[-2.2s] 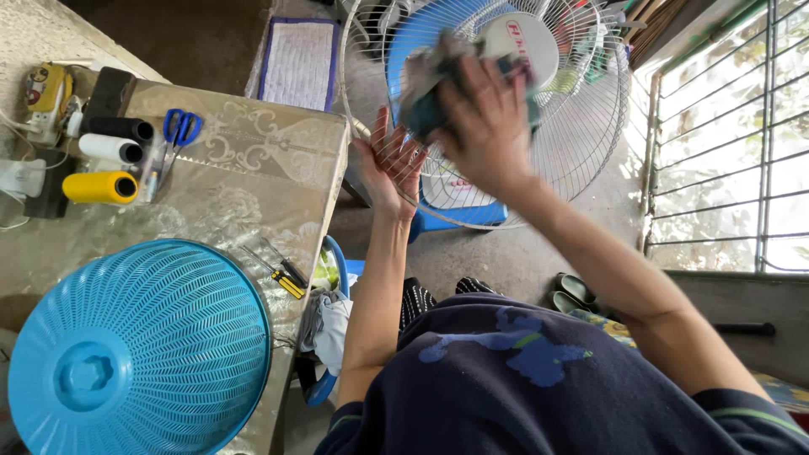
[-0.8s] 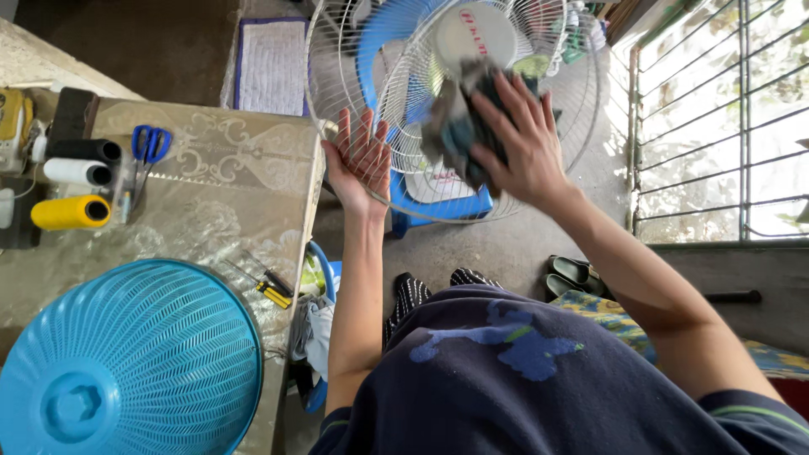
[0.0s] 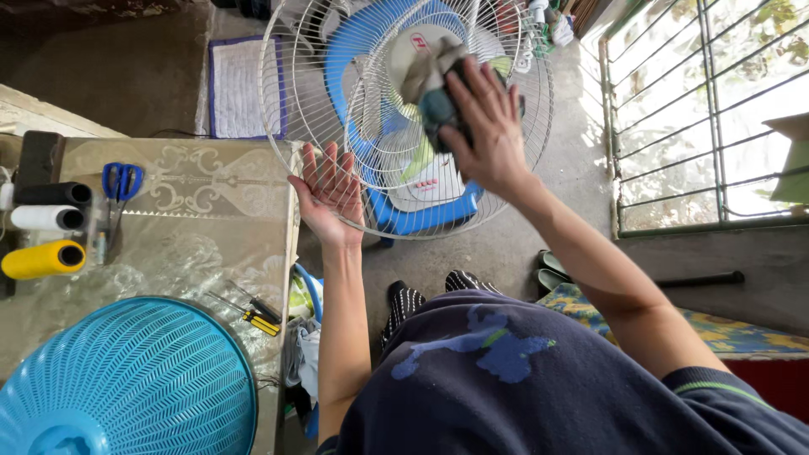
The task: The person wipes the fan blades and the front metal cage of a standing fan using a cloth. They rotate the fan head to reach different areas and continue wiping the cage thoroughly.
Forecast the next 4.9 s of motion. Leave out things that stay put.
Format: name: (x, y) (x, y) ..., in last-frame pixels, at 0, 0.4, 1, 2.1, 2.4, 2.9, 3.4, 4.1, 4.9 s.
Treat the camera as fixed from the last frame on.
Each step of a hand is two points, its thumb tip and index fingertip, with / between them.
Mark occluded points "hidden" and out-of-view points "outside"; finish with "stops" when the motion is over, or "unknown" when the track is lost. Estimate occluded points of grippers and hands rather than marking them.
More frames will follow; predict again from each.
white wire front fan cage: (410, 94) (409, 94) (410, 95) (415, 111) (416, 104) (421, 99) (420, 98) (424, 87) (419, 93)
green and grey cloth: (453, 94) (462, 77) (454, 46) (329, 13) (287, 54) (405, 66) (339, 109) (361, 168) (415, 164)
left hand: (290, 180)/(308, 146) (291, 182)/(311, 149) (291, 185)/(311, 154) (292, 191)/(314, 161) (290, 184)/(313, 153) (297, 174)/(321, 144) (291, 175)/(319, 158) (298, 166)/(326, 130) (295, 164)/(320, 135)
right hand: (452, 133)/(461, 85) (457, 97)/(470, 48) (446, 57)/(455, 13) (318, 25)/(325, 3) (264, 93)/(259, 60) (398, 110)/(387, 59) (339, 159)/(319, 109) (364, 221)/(345, 174) (430, 188)/(418, 147)

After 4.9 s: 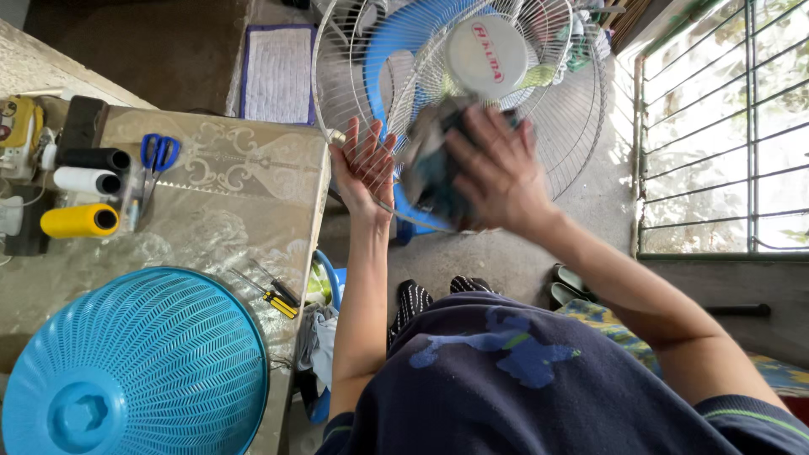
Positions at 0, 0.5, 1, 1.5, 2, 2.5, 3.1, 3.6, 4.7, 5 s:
white wire front fan cage: (461, 86) (460, 81) (465, 73) (460, 74) (456, 80) (455, 83) (458, 78) (453, 86) (439, 82) (449, 75)
green and grey cloth: (453, 157) (460, 46) (527, 52) (481, 146) (517, 68) (497, 29) (495, 41) outside (303, 26) outside
left hand: (330, 146)/(357, 118) (331, 148)/(358, 123) (330, 142)/(357, 117) (329, 143)/(355, 120) (329, 148)/(356, 127) (327, 148)/(353, 127) (333, 144)/(362, 124) (323, 152)/(356, 138) (304, 143)/(342, 130) (306, 116)/(353, 105)
right hand: (463, 182)/(458, 139) (436, 86)/(449, 44) (518, 63)/(531, 20) (474, 187)/(478, 139) (514, 85)/(524, 44) (492, 62)/(500, 20) (482, 56)/(494, 11) outside (300, 79)/(291, 50) outside

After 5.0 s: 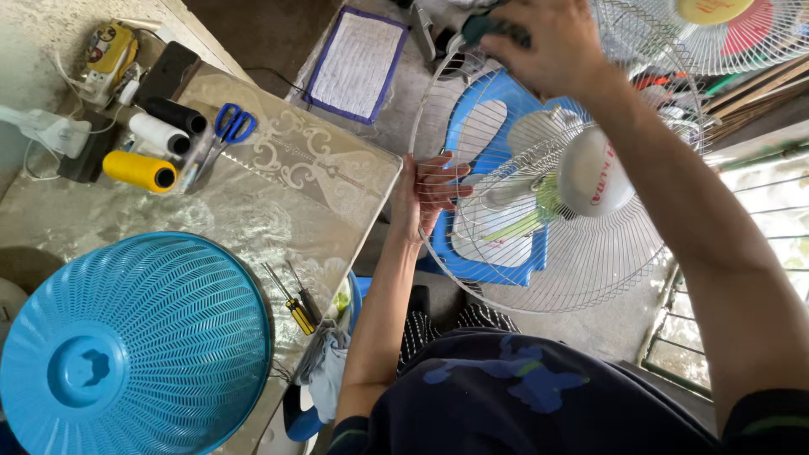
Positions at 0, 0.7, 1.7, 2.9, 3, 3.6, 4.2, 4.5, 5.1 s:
white wire front fan cage: (559, 162) (552, 154) (543, 150) (533, 155) (533, 154) (533, 148) (555, 151) (558, 156) (563, 161)
green and grey cloth: (508, 28) (483, 128) (544, 16) (666, 74) (662, 86) (690, 167) (617, 183) (554, 191) (452, 171)
left hand: (403, 155)/(450, 155) (403, 158)/(440, 159) (390, 154)/(430, 153) (381, 165)/(412, 163) (380, 163)/(410, 160) (381, 151)/(412, 147) (403, 146)/(438, 135) (408, 144)/(445, 134) (382, 163)/(439, 138)
right hand: (480, 47)/(485, 23) (455, 193)/(453, 138) (525, 20)/(538, 11) (661, 87)/(679, 59) (651, 94)/(670, 70) (686, 177)/(706, 152) (578, 217)/(602, 176) (523, 228)/(536, 185) (422, 222)/(422, 179)

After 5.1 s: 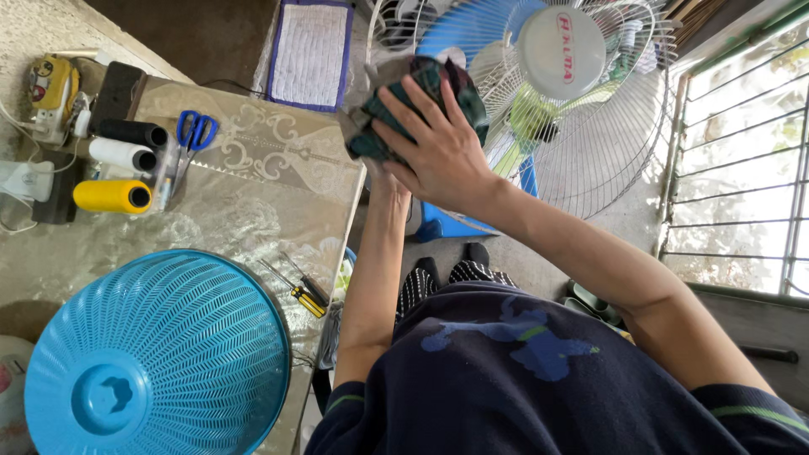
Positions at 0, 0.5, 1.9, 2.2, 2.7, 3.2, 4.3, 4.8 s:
white wire front fan cage: (521, 81) (527, 73) (530, 78) (534, 81) (538, 82) (536, 80) (538, 81) (543, 83)
green and grey cloth: (411, 111) (519, 84) (542, 77) (481, 94) (496, 93) (484, 119) (553, 89) (464, 107)
left hand: (342, 119)/(394, 83) (354, 101)/(418, 78) (361, 104)/(424, 82) (364, 102)/(419, 87) (373, 96)/(432, 81) (377, 94)/(433, 79) (391, 88)/(439, 72) (395, 96)/(431, 83)
right hand: (392, 171)/(383, 126) (493, 139)/(492, 96) (519, 130)/(513, 90) (477, 145)/(462, 106) (485, 143)/(471, 105) (478, 175)/(463, 128) (537, 128)/(534, 88) (443, 159)/(427, 112)

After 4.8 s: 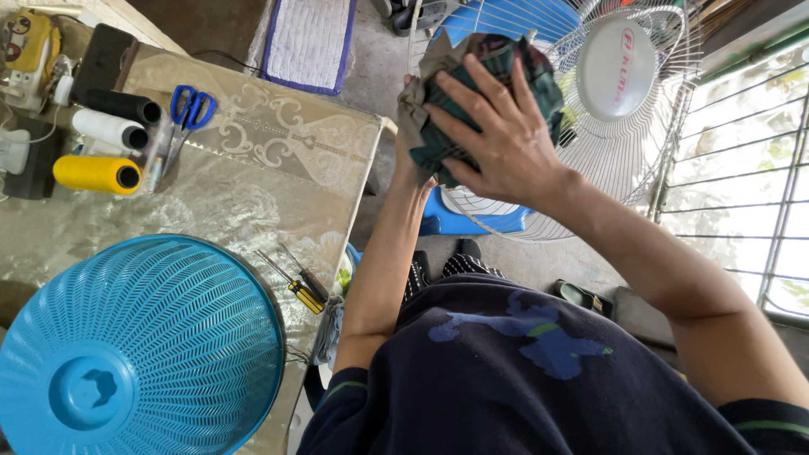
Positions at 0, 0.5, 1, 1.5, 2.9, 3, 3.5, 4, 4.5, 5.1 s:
white wire front fan cage: (559, 86) (555, 86) (548, 90) (549, 88) (549, 86) (550, 86) (551, 99) (547, 96) (543, 93) (551, 78)
green and grey cloth: (478, 106) (542, 96) (522, 95) (476, 73) (488, 32) (486, 34) (511, 122) (564, 108) (531, 129) (528, 190)
left hand: (403, 87)/(442, 76) (400, 81)/(448, 69) (396, 87)/(440, 80) (400, 93)/(433, 86) (396, 82)/(448, 80) (394, 80)/(442, 78) (394, 78)/(441, 69) (393, 76)/(437, 62) (387, 72)/(431, 58) (387, 67)/(425, 51)
right hand: (451, 158)/(438, 109) (510, 151)/(508, 96) (496, 151)/(488, 91) (455, 130)/(443, 67) (486, 25)/(500, 15) (462, 69)/(462, 21) (488, 193)/(475, 148) (526, 167)/(528, 114) (504, 185)/(504, 133) (497, 238)/(494, 192)

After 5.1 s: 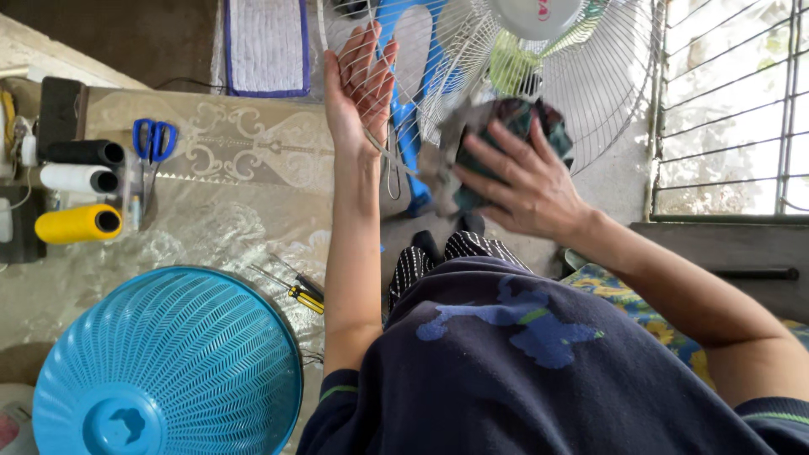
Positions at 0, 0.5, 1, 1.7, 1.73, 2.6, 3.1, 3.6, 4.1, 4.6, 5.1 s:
white wire front fan cage: (493, 33) (495, 30) (490, 34) (484, 32) (483, 31) (481, 32) (470, 25) (460, 24) (450, 41) (455, 53) (456, 67)
green and grey cloth: (493, 152) (548, 132) (553, 83) (540, 102) (538, 97) (531, 83) (538, 140) (587, 91) (556, 61) (527, 41) outside
left hand: (326, 58)/(361, 33) (322, 60)/(355, 32) (326, 56)/(358, 29) (319, 54)/(351, 26) (318, 54)/(350, 24) (315, 58)/(348, 28) (310, 65)/(338, 38) (311, 88)/(341, 68) (308, 106)/(336, 91) (310, 120)/(336, 110) (313, 129)/(339, 119)
right hand: (473, 206)/(459, 161) (517, 181)/(523, 132) (537, 108)/(545, 53) (520, 138)/(525, 78) (521, 129)/(528, 67) (510, 116)/(521, 50) (512, 179)/(527, 120) (576, 106)/(605, 66) (541, 70)/(569, 24) (522, 62)/(537, 17) outside

